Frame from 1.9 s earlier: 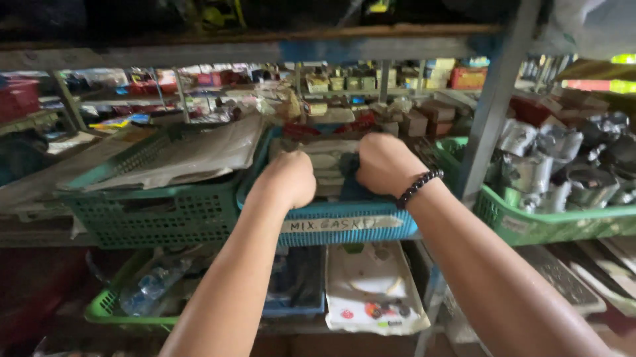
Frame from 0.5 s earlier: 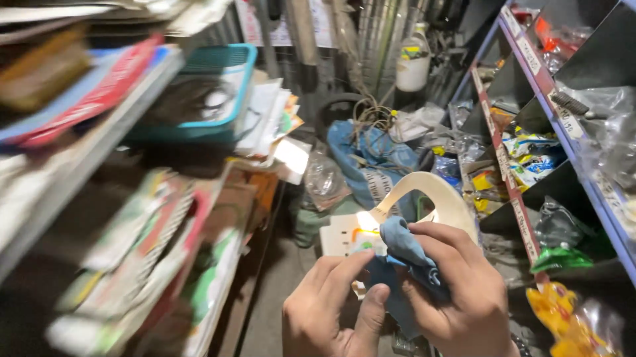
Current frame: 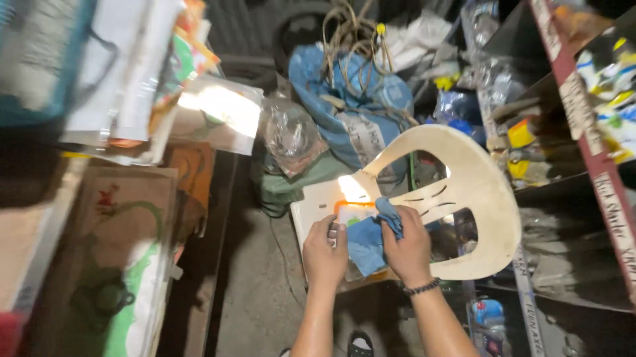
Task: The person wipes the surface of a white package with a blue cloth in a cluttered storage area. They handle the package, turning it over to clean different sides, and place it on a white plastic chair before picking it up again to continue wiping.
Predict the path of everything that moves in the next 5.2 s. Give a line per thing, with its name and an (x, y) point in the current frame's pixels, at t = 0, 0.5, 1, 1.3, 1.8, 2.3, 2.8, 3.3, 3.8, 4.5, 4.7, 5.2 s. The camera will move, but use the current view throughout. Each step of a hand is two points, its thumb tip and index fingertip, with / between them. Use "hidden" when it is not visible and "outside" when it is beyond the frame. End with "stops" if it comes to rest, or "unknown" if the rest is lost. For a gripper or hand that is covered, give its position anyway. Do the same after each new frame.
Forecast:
blue cloth: (372, 238) (374, 250) (371, 242) (373, 239) (379, 241) (376, 246) (402, 238) (410, 232) (412, 231) (391, 224) (392, 229) (420, 279)
white gasket package marked 50: hidden (358, 263) (358, 263) (358, 252) (360, 256) (356, 254) (381, 237) (387, 228) (387, 225) (363, 221) (354, 227) (356, 303)
white packet with green gasket and logo: (353, 218) (353, 218) (353, 218) (353, 218) (343, 223) (349, 223) (349, 233) (349, 230) (347, 228) hidden hidden hidden
left hand: (343, 231)/(337, 220) (350, 265)/(339, 253) (352, 250)/(336, 240) (351, 247)/(337, 240) (347, 245)/(341, 243) (339, 243)/(334, 243) (340, 246)/(335, 243) (348, 240)/(344, 237) (356, 238)/(351, 233) (352, 226)/(347, 213) (346, 233)/(341, 219) (344, 299)/(337, 262)
right hand: (384, 227)/(389, 213) (375, 253)/(381, 249) (369, 249)/(378, 240) (368, 247)/(381, 238) (372, 246)/(382, 241) (369, 253)/(387, 241) (391, 242)/(403, 234) (403, 232)/(411, 225) (404, 232)/(414, 223) (377, 224)/(390, 213) (375, 230)/(390, 216) (401, 285)/(405, 260)

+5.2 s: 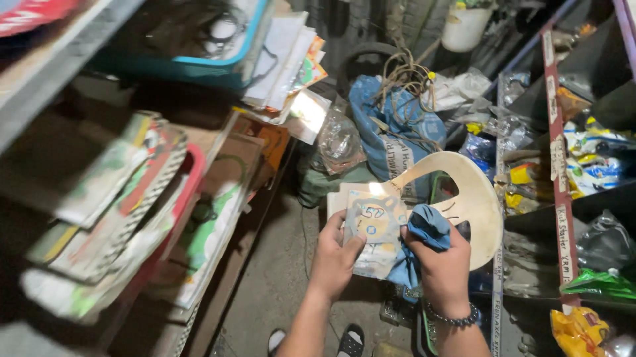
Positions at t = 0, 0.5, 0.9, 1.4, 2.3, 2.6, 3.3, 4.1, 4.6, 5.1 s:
blue cloth: (422, 234) (371, 276) outside outside outside outside outside outside outside outside
white gasket package marked 50: (375, 230) (312, 282) outside outside outside outside outside outside outside outside
left hand: (360, 238)/(360, 213) (299, 306)/(293, 260) outside outside outside outside outside outside outside outside
right hand: (407, 236)/(414, 219) (362, 294)/(368, 244) outside outside outside outside outside outside outside outside

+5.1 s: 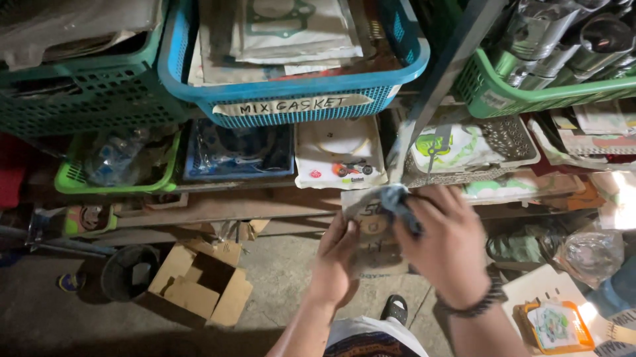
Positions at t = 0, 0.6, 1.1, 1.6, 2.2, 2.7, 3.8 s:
blue cloth: (397, 204) (360, 245) (373, 232) (412, 226) (371, 251) (326, 265) (323, 252)
white gasket package marked 50: (372, 230) (352, 221) (359, 240) (355, 229) (353, 218) (336, 227) (336, 220)
left hand: (355, 225)/(372, 205) (335, 231)/(349, 217) (348, 236)/(363, 225) (335, 232)/(347, 215) (347, 232)/(353, 191) (295, 216)/(348, 188) (309, 210)/(351, 183)
right hand: (396, 226)/(400, 217) (381, 254)/(378, 247) (377, 240)/(381, 231) (397, 228)/(405, 221) (361, 262)/(361, 253) (345, 276)/(342, 272) (341, 263)/(333, 253)

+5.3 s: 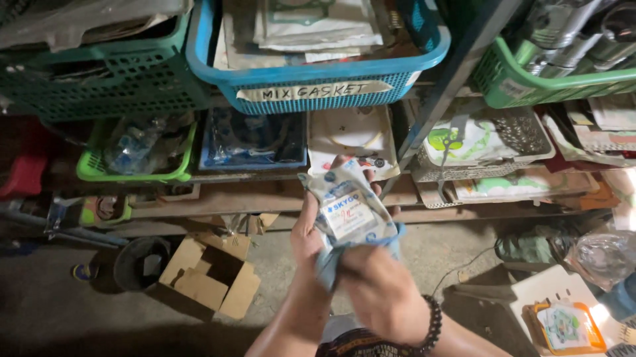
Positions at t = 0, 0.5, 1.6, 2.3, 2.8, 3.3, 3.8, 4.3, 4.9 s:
blue cloth: (333, 263) (378, 215) (409, 209) (400, 226) (355, 237) (343, 256) (379, 228) (352, 231) (355, 258)
white gasket package marked 50: (348, 210) (358, 230) (378, 231) (371, 231) (376, 215) (359, 226) (353, 233) (347, 222) (343, 232)
left hand: (311, 191)/(343, 157) (351, 223)/(370, 203) (352, 204)/(392, 198) (344, 200)/(378, 176) (360, 217)/(375, 184) (331, 211)/(369, 177) (346, 249)/(364, 217) (343, 252)/(370, 198) (330, 233)/(362, 193)
right hand: (372, 260)/(362, 256) (384, 237)/(382, 227) (408, 236)/(402, 223) (404, 242)/(391, 236) (362, 269)/(358, 255) (356, 276)/(355, 267) (382, 244)/(382, 232) (364, 261)/(358, 249) (361, 269)/(360, 253)

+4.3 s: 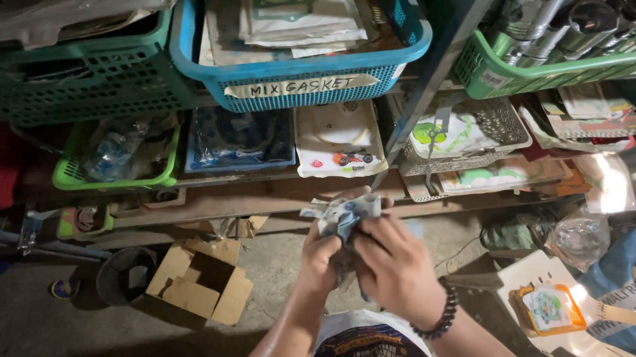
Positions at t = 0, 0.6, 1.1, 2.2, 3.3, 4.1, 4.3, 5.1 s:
blue cloth: (348, 226) (352, 253) (367, 265) (359, 276) (364, 277) (352, 241) (387, 262) (384, 268)
white gasket package marked 50: (343, 218) (339, 228) (338, 248) (339, 244) (347, 237) (362, 223) (356, 239) (347, 214)
left hand: (341, 247)/(364, 193) (327, 230)/(356, 188) (342, 252)/(350, 240) (337, 250)/(344, 241) (340, 240)/(342, 241) (329, 206)/(360, 218) (323, 211)/(358, 220) (339, 208)/(331, 183)
right hand: (361, 255)/(355, 244) (359, 263)/(357, 248) (364, 249)/(352, 210) (358, 250)/(351, 206) (364, 251)/(358, 222) (362, 249)/(351, 228) (387, 246)/(378, 233) (376, 250)/(381, 231)

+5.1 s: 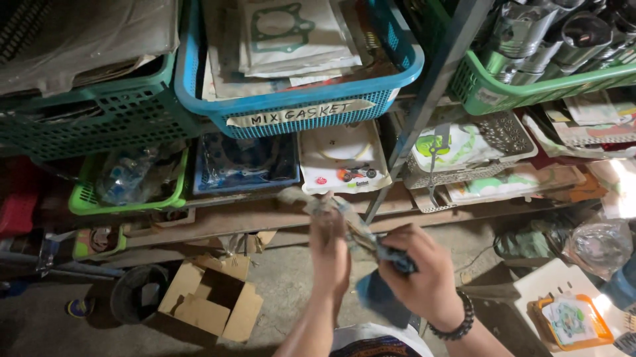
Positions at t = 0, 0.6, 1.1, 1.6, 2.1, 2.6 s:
blue cloth: (386, 282) (359, 258) (346, 252) (359, 266) (345, 267) (329, 230)
white gasket package marked 50: (348, 226) (363, 219) (357, 223) (345, 235) (349, 214) (353, 214)
left hand: (340, 220)/(332, 195) (337, 217)/(373, 219) (334, 228)/(353, 217) (334, 236)/(367, 192) (326, 212)/(359, 157) (327, 209)/(363, 195)
right hand: (378, 263)/(381, 244) (354, 258)/(357, 247) (363, 262)/(354, 258) (367, 275)/(364, 268) (355, 270)/(346, 258) (342, 241)/(335, 236)

